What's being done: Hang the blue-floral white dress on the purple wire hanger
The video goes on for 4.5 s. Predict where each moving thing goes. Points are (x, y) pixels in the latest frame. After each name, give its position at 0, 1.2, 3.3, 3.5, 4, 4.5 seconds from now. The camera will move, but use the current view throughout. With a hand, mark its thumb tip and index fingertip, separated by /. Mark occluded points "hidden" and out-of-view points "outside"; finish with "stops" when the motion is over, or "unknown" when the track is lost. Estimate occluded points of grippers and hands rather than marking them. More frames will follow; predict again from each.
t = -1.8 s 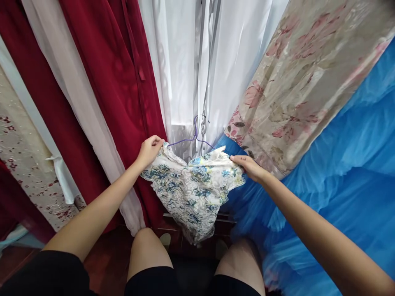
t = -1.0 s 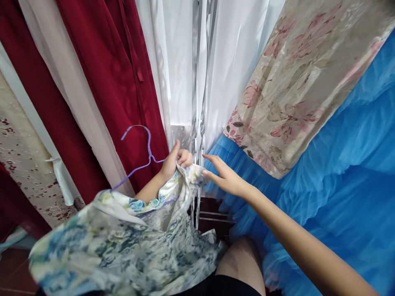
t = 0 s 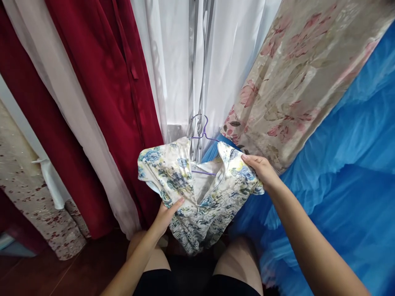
blue-floral white dress: (199, 199) (191, 201) (208, 203) (213, 224) (222, 253) (193, 194)
left hand: (183, 199)/(180, 190) (172, 214)/(162, 205) (178, 190)/(179, 193) (206, 210)/(208, 214) (201, 256)/(197, 251) (161, 162)/(165, 159)
right hand: (243, 158)/(240, 162) (200, 211)/(202, 225) (229, 204)/(225, 212) (221, 229)/(223, 220) (230, 232)/(228, 238) (222, 164)/(222, 154)

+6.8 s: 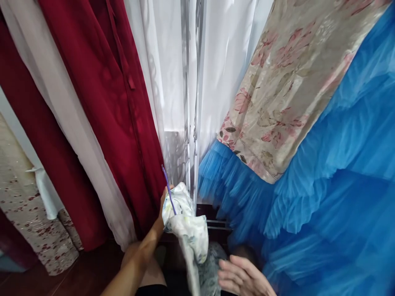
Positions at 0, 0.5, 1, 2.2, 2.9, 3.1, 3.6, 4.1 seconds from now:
blue-floral white dress: hidden hidden (178, 201) (183, 200) (176, 190) (179, 182) (196, 212) (210, 224)

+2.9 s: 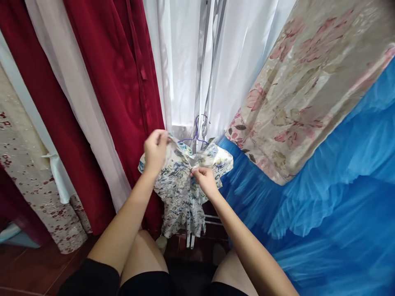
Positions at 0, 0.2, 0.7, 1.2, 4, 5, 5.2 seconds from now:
blue-floral white dress: (184, 185) (186, 178) (203, 209) (216, 222) (194, 193) (192, 196) (193, 196)
purple wire hanger: (196, 142) (196, 142) (196, 142) (196, 142) (204, 138) (208, 150) (208, 150)
left hand: (165, 135)/(169, 138) (144, 152)/(145, 151) (199, 183)/(201, 186) (206, 224)/(203, 226) unknown
right hand: (192, 168)/(192, 176) (189, 177)/(188, 186) (207, 193)/(197, 199) (237, 200)/(237, 202) (247, 158)/(244, 162) (198, 206)/(199, 219) (196, 209)/(197, 218)

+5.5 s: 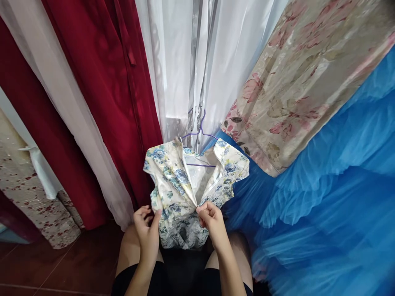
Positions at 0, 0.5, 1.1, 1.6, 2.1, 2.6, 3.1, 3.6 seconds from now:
blue-floral white dress: (190, 196) (197, 184) (190, 190) (189, 179) (204, 189) (222, 175) (215, 211) (198, 223)
left hand: (164, 211)/(155, 207) (196, 216)/(197, 217) (188, 175)/(191, 166) (157, 134)/(160, 136) (174, 179)/(174, 179) (221, 174)/(225, 172) (235, 194)/(235, 196) (174, 215)/(166, 213)
right hand: (196, 207)/(201, 215) (201, 195)/(202, 201) (200, 154)/(202, 157) (194, 174)/(196, 178) (217, 197)/(217, 202) (206, 196)/(207, 196) (221, 212)/(226, 220) (225, 214)/(229, 213)

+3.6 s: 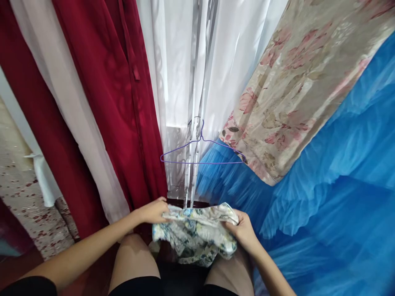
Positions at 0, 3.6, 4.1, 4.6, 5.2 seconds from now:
blue-floral white dress: (196, 233) (185, 204) (178, 202) (191, 195) (182, 202)
purple wire hanger: (202, 150) (193, 149) (189, 148) stops
left hand: (172, 224)/(164, 222) (158, 222)/(169, 218) (157, 234)/(154, 227) (194, 233)/(194, 229) (180, 185)/(181, 170)
right hand: (223, 223)/(227, 223) (208, 238)/(201, 239) (195, 218)/(197, 233) (190, 217)/(185, 225) (192, 167)/(190, 175)

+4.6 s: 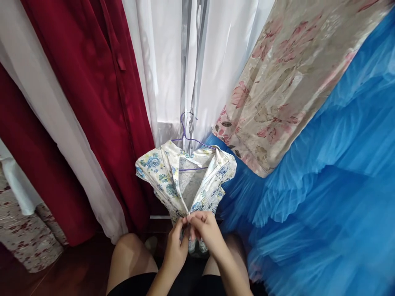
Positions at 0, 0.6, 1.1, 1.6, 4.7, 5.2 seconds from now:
blue-floral white dress: (187, 191) (179, 199) (177, 180) (184, 201) (187, 184) (120, 237)
purple wire hanger: (186, 146) (186, 146) (186, 146) (186, 146) (150, 127) (151, 167)
left hand: (192, 228)/(191, 224) (176, 182)/(176, 166) (138, 132)/(143, 136) (156, 187)/(159, 189) (148, 129)/(148, 137) (206, 156)/(209, 156)
right hand: (188, 213)/(182, 221) (188, 163)/(186, 171) (186, 177)/(185, 186) (198, 215)/(198, 219) (210, 158)/(200, 140) (197, 193)/(203, 160)

